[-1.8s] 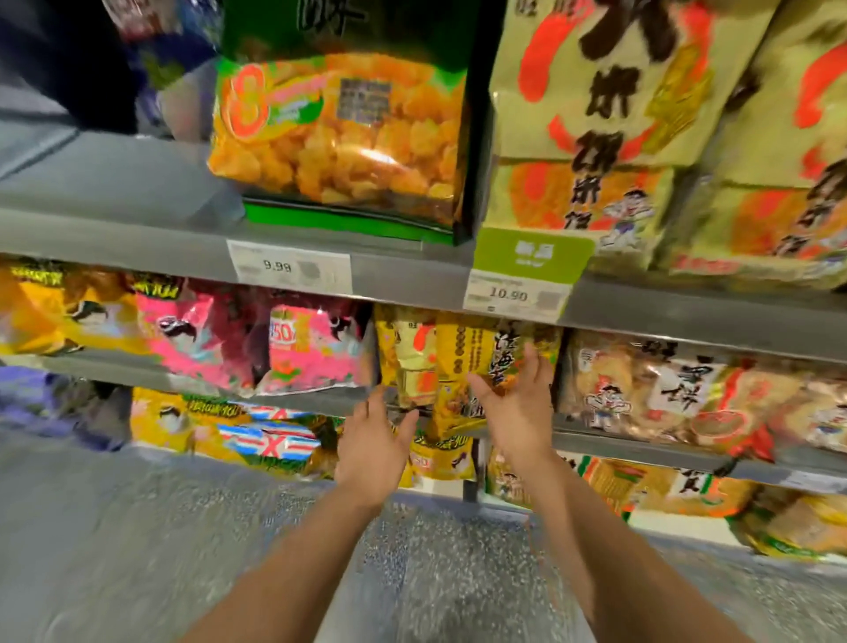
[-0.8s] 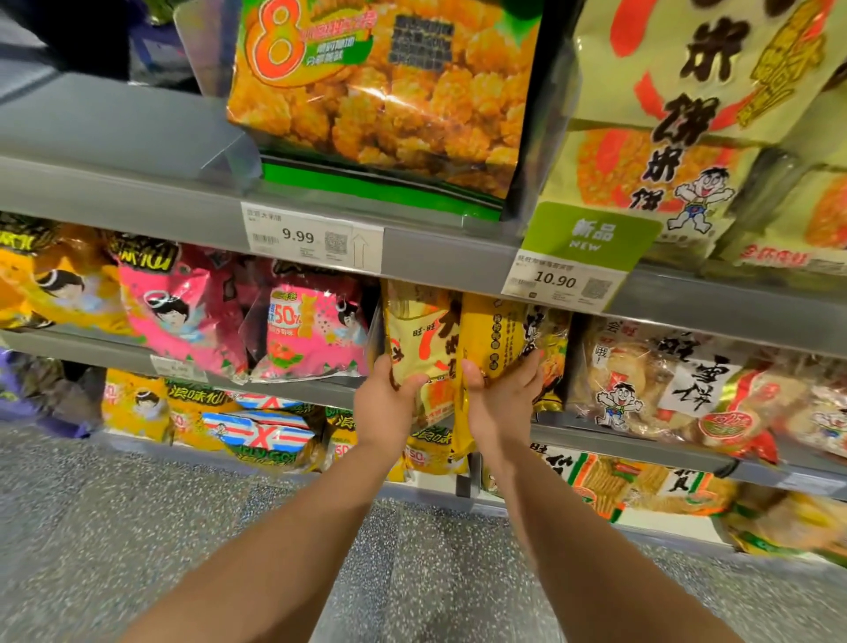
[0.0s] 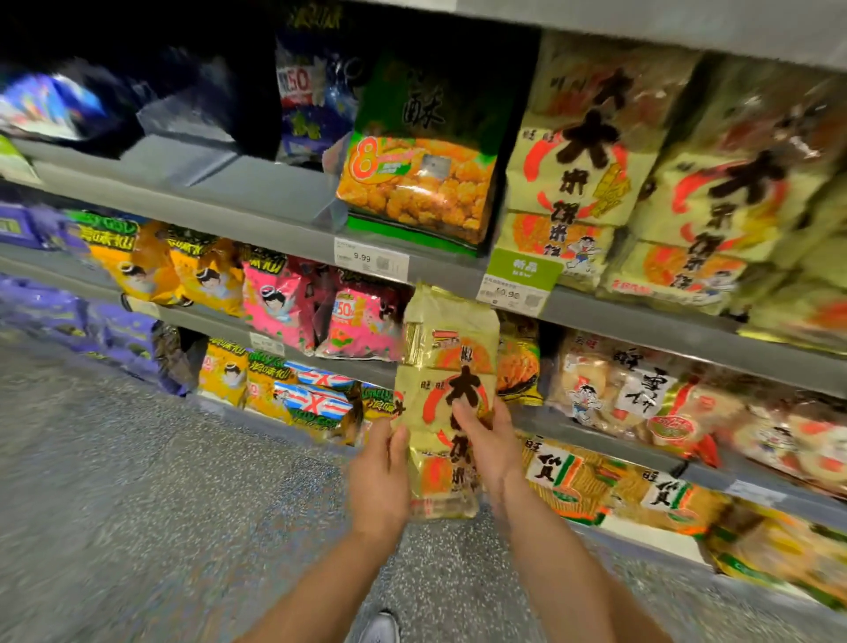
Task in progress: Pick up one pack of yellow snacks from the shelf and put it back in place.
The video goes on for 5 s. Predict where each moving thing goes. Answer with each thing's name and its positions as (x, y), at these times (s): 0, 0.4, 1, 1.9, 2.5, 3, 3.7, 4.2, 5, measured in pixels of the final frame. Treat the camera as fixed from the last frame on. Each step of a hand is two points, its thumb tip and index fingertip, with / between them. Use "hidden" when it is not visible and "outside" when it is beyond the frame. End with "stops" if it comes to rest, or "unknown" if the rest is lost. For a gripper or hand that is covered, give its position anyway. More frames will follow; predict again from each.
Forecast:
pale yellow rice cracker pack: (446, 402) (628, 413) (638, 204) (590, 176) (580, 184) (587, 179) (586, 173) (581, 175) (582, 182)
left hand: (401, 426)/(408, 442) (586, 440)/(542, 390) (597, 212)/(558, 183) (569, 189)/(521, 139) (503, 269)/(518, 183) (545, 228)/(525, 171) (512, 272)/(518, 192) (509, 258)/(532, 176) (509, 326)/(502, 240)
right hand: (446, 395)/(478, 388) (595, 420)/(656, 391) (678, 191)/(736, 146) (566, 253)/(613, 274) (546, 257)/(599, 259) (543, 278)/(603, 276) (564, 238)/(644, 170) (559, 232)/(639, 158) (549, 292)/(587, 247)

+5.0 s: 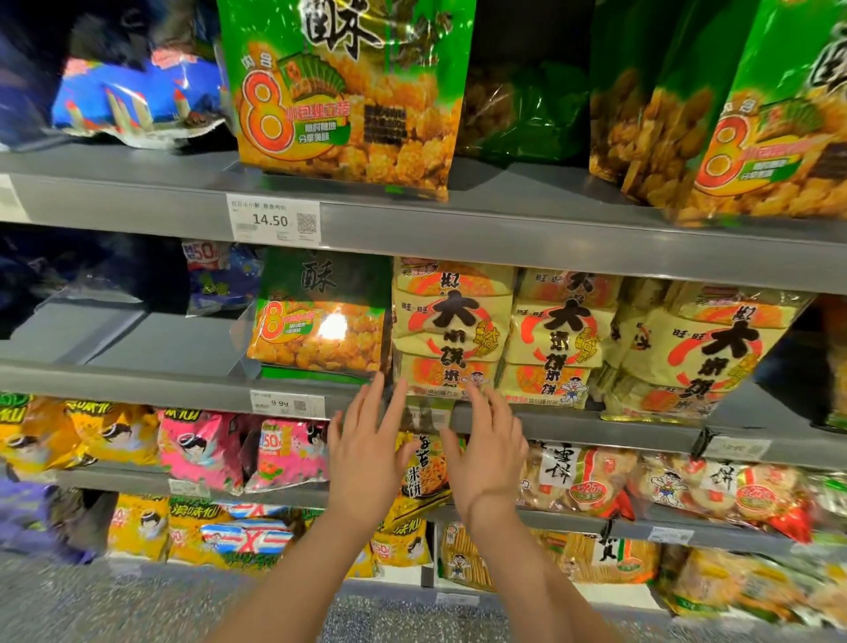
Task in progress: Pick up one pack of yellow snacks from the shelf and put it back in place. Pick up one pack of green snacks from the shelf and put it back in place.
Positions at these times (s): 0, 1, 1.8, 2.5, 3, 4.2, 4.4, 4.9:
green snack bag: (320, 313) (314, 318) (306, 321) (267, 371) (194, 504) (707, 24) (670, 52) (635, 42)
left hand: (419, 453)/(399, 382) (305, 363)/(260, 333) (301, 372)/(255, 348) (234, 424)/(263, 418) outside/(178, 542) (550, 222)/(510, 189) (536, 232)/(498, 206) (533, 195)/(506, 220)
right hand: (445, 421)/(468, 377) (338, 339)/(371, 347) (344, 309)/(344, 326) (340, 375)/(341, 402) (369, 518)/(356, 512) (768, 269)/(768, 251) (715, 282)/(727, 259) (720, 223)/(751, 193)

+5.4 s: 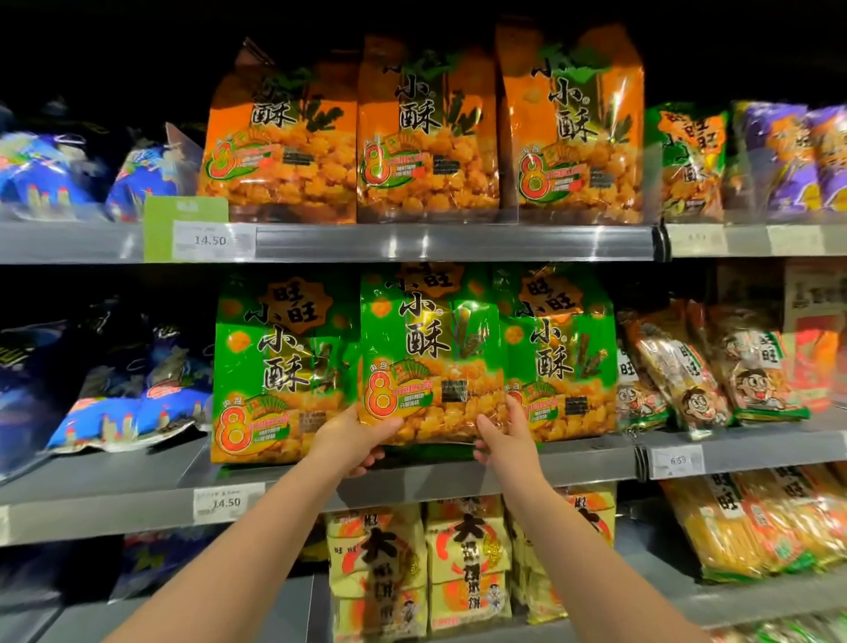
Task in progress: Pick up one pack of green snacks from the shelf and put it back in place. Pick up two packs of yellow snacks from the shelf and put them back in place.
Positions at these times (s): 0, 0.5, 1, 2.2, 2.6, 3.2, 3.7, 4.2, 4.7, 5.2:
left hand: (399, 416)/(378, 409) (404, 418)/(382, 414) (386, 424)/(358, 410) (390, 469)/(382, 462) outside outside outside outside outside outside
right hand: (482, 416)/(501, 390) (465, 393)/(490, 387) (453, 426)/(487, 423) (447, 460)/(470, 439) (389, 614)/(386, 628) outside outside outside outside outside

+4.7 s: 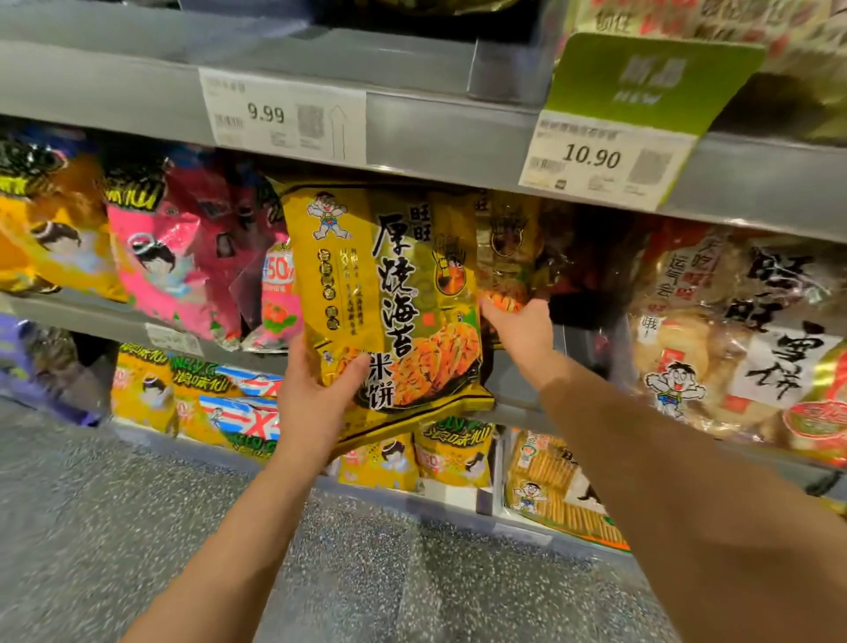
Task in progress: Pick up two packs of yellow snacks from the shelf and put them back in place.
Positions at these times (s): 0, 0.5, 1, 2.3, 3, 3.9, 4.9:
yellow seaweed rice cracker bag: (390, 305) (378, 314) (311, 434) hidden hidden hidden outside
yellow seaweed rice cracker bag: (510, 259) (508, 291) (560, 389) outside outside outside outside
left hand: (365, 356)/(322, 317) (359, 362)/(317, 319) (291, 527)/(236, 448) unknown
right hand: (476, 293)/(520, 309) (491, 297)/(534, 297) (533, 400)/(615, 382) outside outside outside outside

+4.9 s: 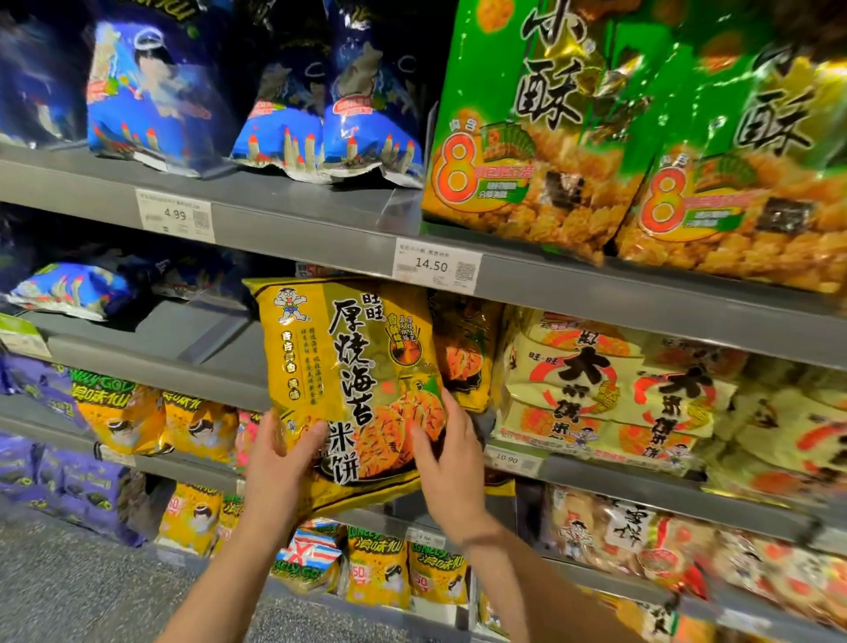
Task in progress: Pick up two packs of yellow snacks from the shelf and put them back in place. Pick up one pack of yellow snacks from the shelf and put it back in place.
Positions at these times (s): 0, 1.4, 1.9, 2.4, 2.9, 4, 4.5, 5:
yellow seaweed rice cracker bag: (355, 388) (429, 347) (434, 336) (433, 323) stops
yellow seaweed rice cracker bag: (499, 483) (499, 483) (499, 483) (499, 483) (499, 483) (465, 454) (468, 531) (386, 587)
left hand: (324, 426)/(316, 400) (407, 395)/(405, 362) (423, 374)/(415, 349) (449, 435)/(429, 388) (477, 524)/(453, 504) (445, 474)/(422, 472) (430, 536)/(414, 539) (315, 631)/(299, 641)
right hand: (411, 421)/(440, 383) (427, 418)/(438, 385) (430, 381)/(438, 352) (467, 439)/(476, 404) (530, 529)/(512, 540) (483, 469)/(486, 475) (496, 551)/(494, 557) (418, 621)/(422, 606)

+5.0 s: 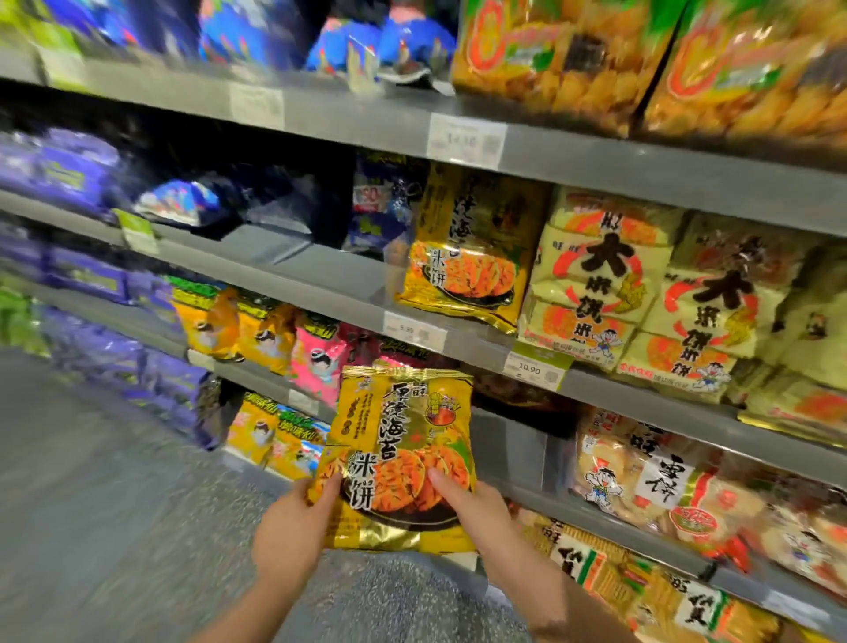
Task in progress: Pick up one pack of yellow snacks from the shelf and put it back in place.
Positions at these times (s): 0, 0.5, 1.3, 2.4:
yellow seaweed rice cracker bag: (400, 455) (441, 295) (466, 252) (463, 255)
left hand: (334, 466)/(321, 482) (392, 364)/(366, 306) (437, 311)/(434, 237) (434, 307)/(463, 240)
right hand: (421, 469)/(430, 476) (465, 313)/(493, 330) (464, 314)/(476, 250) (460, 335)/(477, 270)

